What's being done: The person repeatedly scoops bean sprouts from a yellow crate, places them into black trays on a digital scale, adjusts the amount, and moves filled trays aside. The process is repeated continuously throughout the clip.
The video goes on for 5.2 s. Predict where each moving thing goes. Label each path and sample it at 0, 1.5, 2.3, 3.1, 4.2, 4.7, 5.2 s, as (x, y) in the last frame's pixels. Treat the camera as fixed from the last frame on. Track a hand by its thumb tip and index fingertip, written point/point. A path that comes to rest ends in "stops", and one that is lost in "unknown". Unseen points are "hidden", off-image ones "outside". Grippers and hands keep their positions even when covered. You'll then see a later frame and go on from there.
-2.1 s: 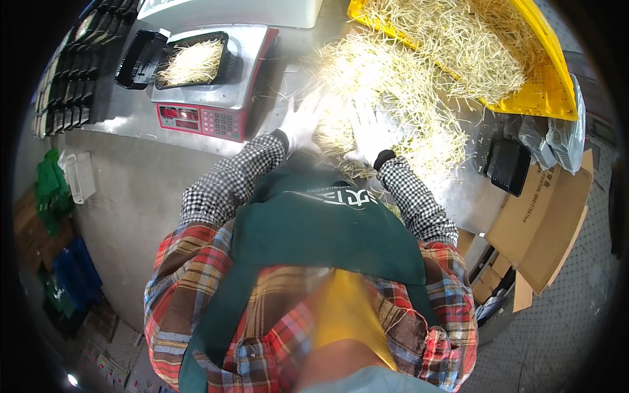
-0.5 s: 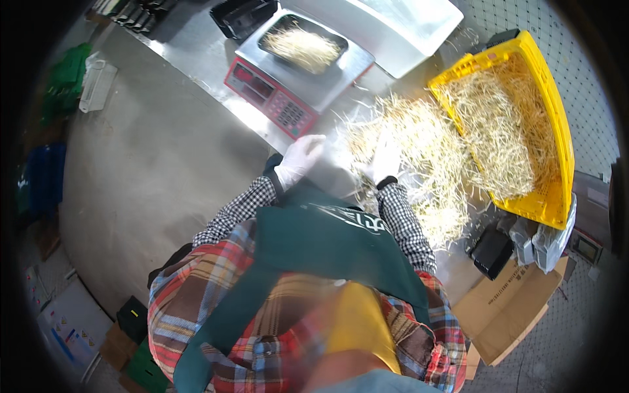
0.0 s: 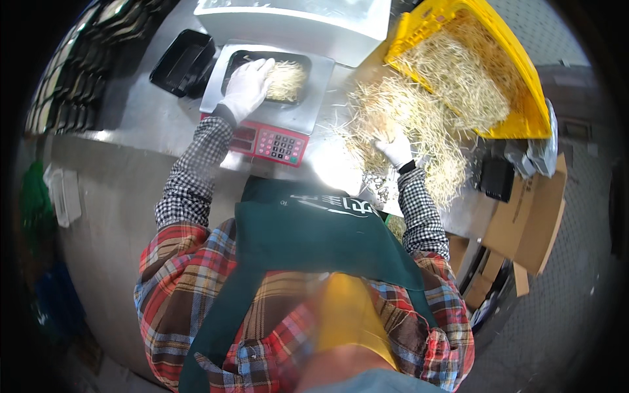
black tray of bean sprouts: (267, 79) (271, 78) (256, 73) (270, 77) (250, 79) (272, 78) (274, 78)
left hand: (268, 79)/(272, 59) (268, 79)/(270, 50) (216, 38)/(207, 9) (272, 75)/(271, 55) (272, 67)/(282, 35) (276, 98)/(288, 55) (269, 95)/(278, 55)
right hand: (377, 144)/(385, 119) (309, 67)/(319, 54) (330, 82)/(339, 57) (297, 67)/(299, 53) (286, 64)/(292, 50) (311, 84)/(323, 65) (365, 155)/(374, 146)

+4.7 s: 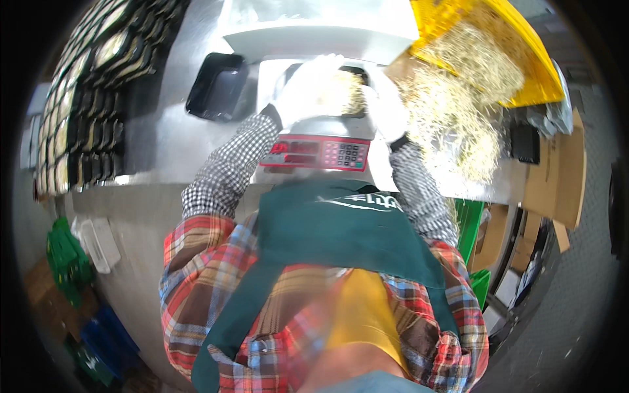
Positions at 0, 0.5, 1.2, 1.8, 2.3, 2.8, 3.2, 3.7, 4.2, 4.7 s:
left hand: (334, 109)/(335, 65) (332, 108)/(332, 67) (401, 150)/(402, 137) (399, 156)/(396, 151) (323, 105)/(303, 62) (316, 96)/(317, 62) (323, 86)/(319, 67) (311, 83)/(314, 64) unknown
right hand: (364, 90)/(370, 69) (416, 145)/(422, 136) (420, 148)/(420, 137) (450, 120)/(445, 112) (335, 95)/(325, 75) (334, 91)/(334, 66) (327, 76)/(323, 61) (359, 68)/(354, 56) unknown

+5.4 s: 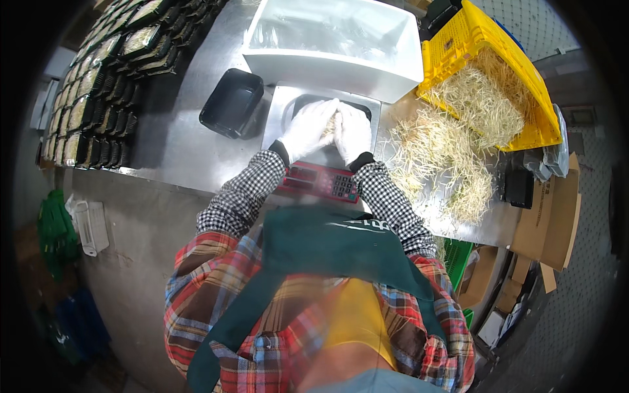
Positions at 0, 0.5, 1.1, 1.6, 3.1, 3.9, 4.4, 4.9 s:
clear plastic lid: hidden hidden hidden hidden (356, 47) (399, 81) (332, 120) (334, 123)
left hand: (334, 134)/(337, 100) (263, 110)/(271, 97) (335, 138)/(329, 85) (333, 40)/(322, 38) (361, 44)/(357, 46) (362, 63)/(378, 61) (320, 112)/(320, 85) (335, 117)/(331, 91)
right hand: (337, 114)/(338, 105) (411, 138)/(405, 126) (411, 144)/(424, 130) (409, 158)/(419, 146) (398, 171)/(409, 161) (459, 125)/(430, 105) (360, 105)/(360, 96) (357, 107)/(356, 106)

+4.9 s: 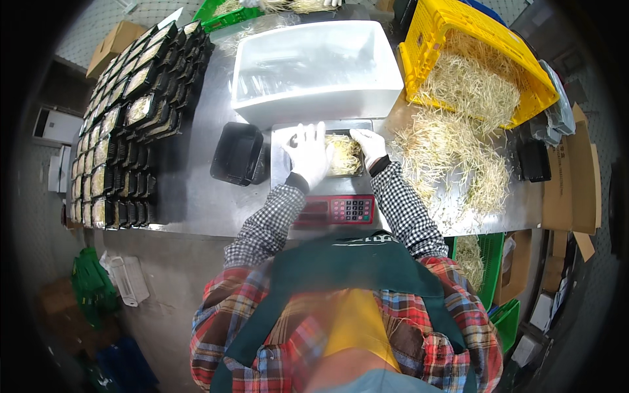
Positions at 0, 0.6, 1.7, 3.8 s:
clear plastic lid: (332, 153) (332, 155) (319, 157) hidden
left hand: (330, 147)/(320, 124) (315, 137)/(295, 125) (300, 166)/(296, 168) (414, 146)/(412, 132)
right hand: (350, 132)/(349, 131) (358, 145)/(364, 144) (314, 126)/(315, 122) (431, 152)/(430, 121)

